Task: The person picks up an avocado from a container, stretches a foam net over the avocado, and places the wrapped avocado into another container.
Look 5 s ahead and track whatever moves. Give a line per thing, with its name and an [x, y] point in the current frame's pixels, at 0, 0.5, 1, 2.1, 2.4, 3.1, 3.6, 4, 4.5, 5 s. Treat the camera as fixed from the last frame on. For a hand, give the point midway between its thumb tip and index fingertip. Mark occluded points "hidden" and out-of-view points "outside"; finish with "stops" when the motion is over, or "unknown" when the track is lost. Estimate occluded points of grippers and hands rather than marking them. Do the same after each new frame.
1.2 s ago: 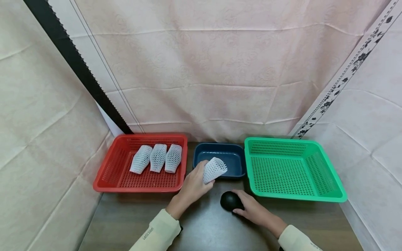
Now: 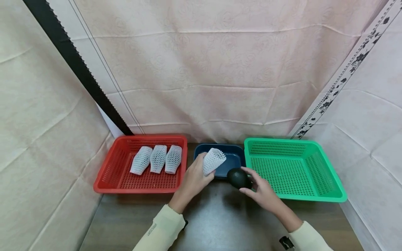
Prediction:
white foam net sleeve: [213, 161] [220, 162] [226, 164] [232, 171] [233, 173] [232, 169] [233, 170] [233, 172] [230, 174] [224, 169]
dark avocado: [239, 178] [247, 160] [244, 160] [240, 170] [237, 172] [237, 169] [235, 171] [233, 172] [228, 174] [223, 170]
left hand: [210, 162] [216, 163] [222, 164] [233, 170] [232, 171] [223, 165] [224, 169] [225, 169] [224, 169] [220, 170]
right hand: [238, 177] [248, 161] [246, 160] [239, 170] [237, 172] [246, 167] [245, 168] [237, 169] [231, 173] [233, 163]

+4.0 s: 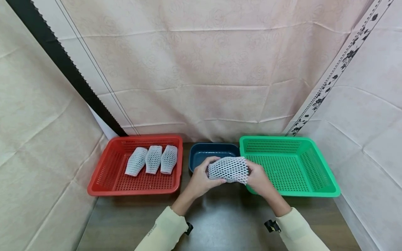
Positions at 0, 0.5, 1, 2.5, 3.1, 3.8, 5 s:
white foam net sleeve: [228, 170] [225, 172] [220, 168] [155, 139] [134, 140] [125, 146] [127, 150]
dark avocado: [228, 170] [223, 172] [218, 168] [154, 141] [133, 142] [123, 148] [127, 151]
left hand: [221, 168] [220, 168] [215, 168] [152, 142] [132, 143] [117, 150] [121, 154]
right hand: [232, 168] [227, 171] [228, 162] [183, 189] [176, 193] stops

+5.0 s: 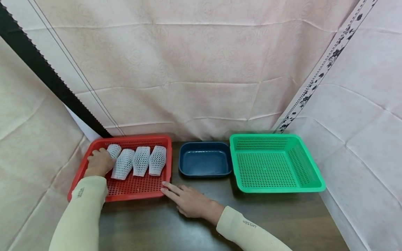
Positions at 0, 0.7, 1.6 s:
white foam net sleeve: [112, 153] [113, 155] [103, 164]
dark avocado: [112, 154] [112, 156] [103, 164]
left hand: [105, 157] [105, 159] [133, 151]
right hand: [167, 198] [167, 198] [183, 185]

